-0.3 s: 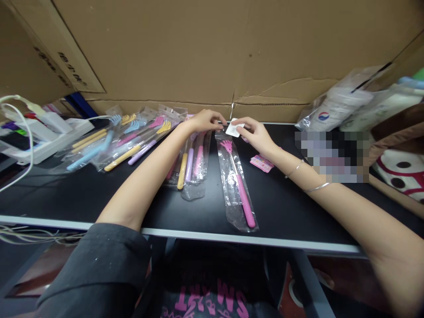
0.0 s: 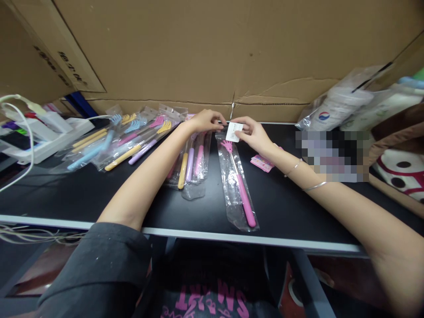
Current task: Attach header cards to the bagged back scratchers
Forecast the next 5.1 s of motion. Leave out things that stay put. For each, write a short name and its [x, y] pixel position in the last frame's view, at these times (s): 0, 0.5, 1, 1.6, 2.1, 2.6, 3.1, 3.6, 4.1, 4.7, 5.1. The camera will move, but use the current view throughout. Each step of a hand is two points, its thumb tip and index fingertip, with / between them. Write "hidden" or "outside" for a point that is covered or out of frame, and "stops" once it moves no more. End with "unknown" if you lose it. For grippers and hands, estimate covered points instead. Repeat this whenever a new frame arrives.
pink and white header card: [234, 132] [224, 124] [228, 123] [227, 123] [227, 123] [226, 124] [226, 125] [225, 127] stops
left hand: [222, 129]/[225, 125] [219, 129]/[223, 124] [222, 130]/[225, 123] [220, 127]/[223, 122] [221, 126]/[224, 121] [221, 124]/[222, 121] stops
right hand: [233, 133]/[232, 123] [223, 123]/[232, 120] [229, 120]/[236, 119] [229, 122]/[235, 121] [229, 123]/[234, 122] [230, 124]/[233, 128] [230, 127]/[233, 126] [231, 124]/[233, 125] [230, 127]/[233, 123] [229, 130]/[229, 123] [230, 131]/[230, 125]

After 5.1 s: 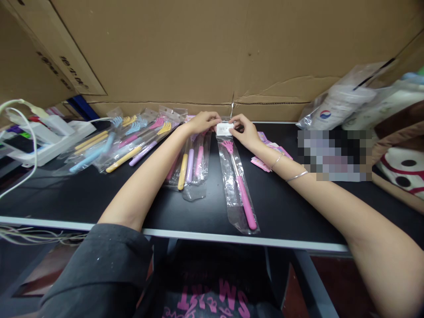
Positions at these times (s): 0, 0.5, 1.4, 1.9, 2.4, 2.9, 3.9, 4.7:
right hand: [230, 131]/[229, 125] [231, 132]/[226, 126] [231, 132]/[224, 126] [230, 133]/[223, 126] [228, 133]/[221, 125] [226, 135]/[220, 127] [228, 134]/[226, 124] [227, 134]/[228, 125]

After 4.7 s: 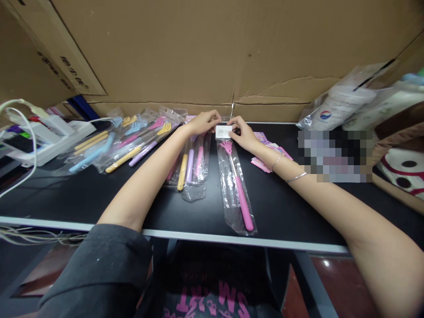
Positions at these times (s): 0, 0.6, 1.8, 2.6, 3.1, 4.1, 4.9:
bagged pink back scratcher: [236, 182] [236, 182] [236, 183] [236, 183] [236, 183] [248, 180] [242, 178]
left hand: [219, 121]/[220, 123] [218, 123]/[220, 123] [218, 130]/[220, 126] [220, 129]/[221, 129] [219, 128]/[222, 126] [225, 126]/[230, 120] [222, 123]/[221, 122]
right hand: [227, 134]/[228, 126] [229, 134]/[230, 126] [230, 132]/[230, 125] [230, 133]/[228, 128] [229, 133]/[227, 130] [228, 121]/[227, 131] [229, 128]/[231, 132]

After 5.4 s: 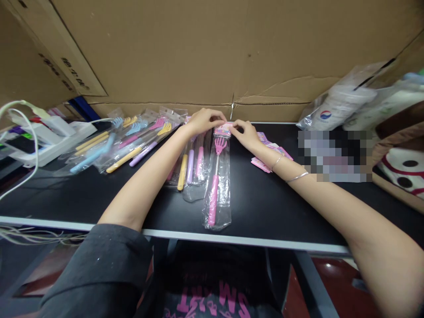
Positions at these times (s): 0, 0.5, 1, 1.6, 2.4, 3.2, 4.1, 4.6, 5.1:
bagged pink back scratcher: [217, 178] [218, 179] [221, 181] [222, 182] [224, 184] [224, 183] [224, 183] [222, 182] [232, 183]
left hand: [223, 123]/[224, 123] [219, 129]/[219, 128] [217, 127]/[219, 127] [217, 128]/[219, 128] [218, 130]/[216, 131] [219, 130]/[215, 132] [216, 129]/[215, 131] [218, 129]/[219, 127] [218, 132]/[220, 127]

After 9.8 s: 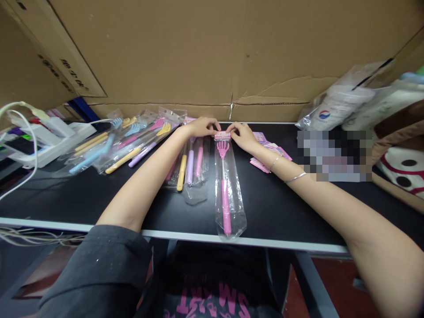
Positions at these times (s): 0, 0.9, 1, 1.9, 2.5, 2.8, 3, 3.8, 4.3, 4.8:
bagged pink back scratcher: [227, 183] [227, 183] [226, 183] [227, 174] [245, 169] [248, 162] [244, 153] [182, 155] stops
pink and white header card: [223, 136] [223, 136] [222, 136] [229, 125] [245, 115] [249, 109] [241, 99] [193, 114] stops
left hand: [215, 134]/[219, 131] [215, 134]/[219, 131] [216, 134]/[219, 131] [224, 129]/[222, 127] [248, 141]/[240, 149] [251, 135]/[245, 140] [244, 123]/[242, 130] [191, 130]/[185, 132] [190, 132]/[182, 132] [190, 134]/[183, 133]
right hand: [232, 132]/[226, 133] [232, 133]/[225, 134] [231, 132]/[225, 133] [237, 122]/[236, 119] [255, 116]/[252, 113] [259, 114]/[257, 111] [257, 115]/[256, 112] [242, 124]/[238, 124] [269, 125]/[274, 120] [303, 152]/[317, 133]

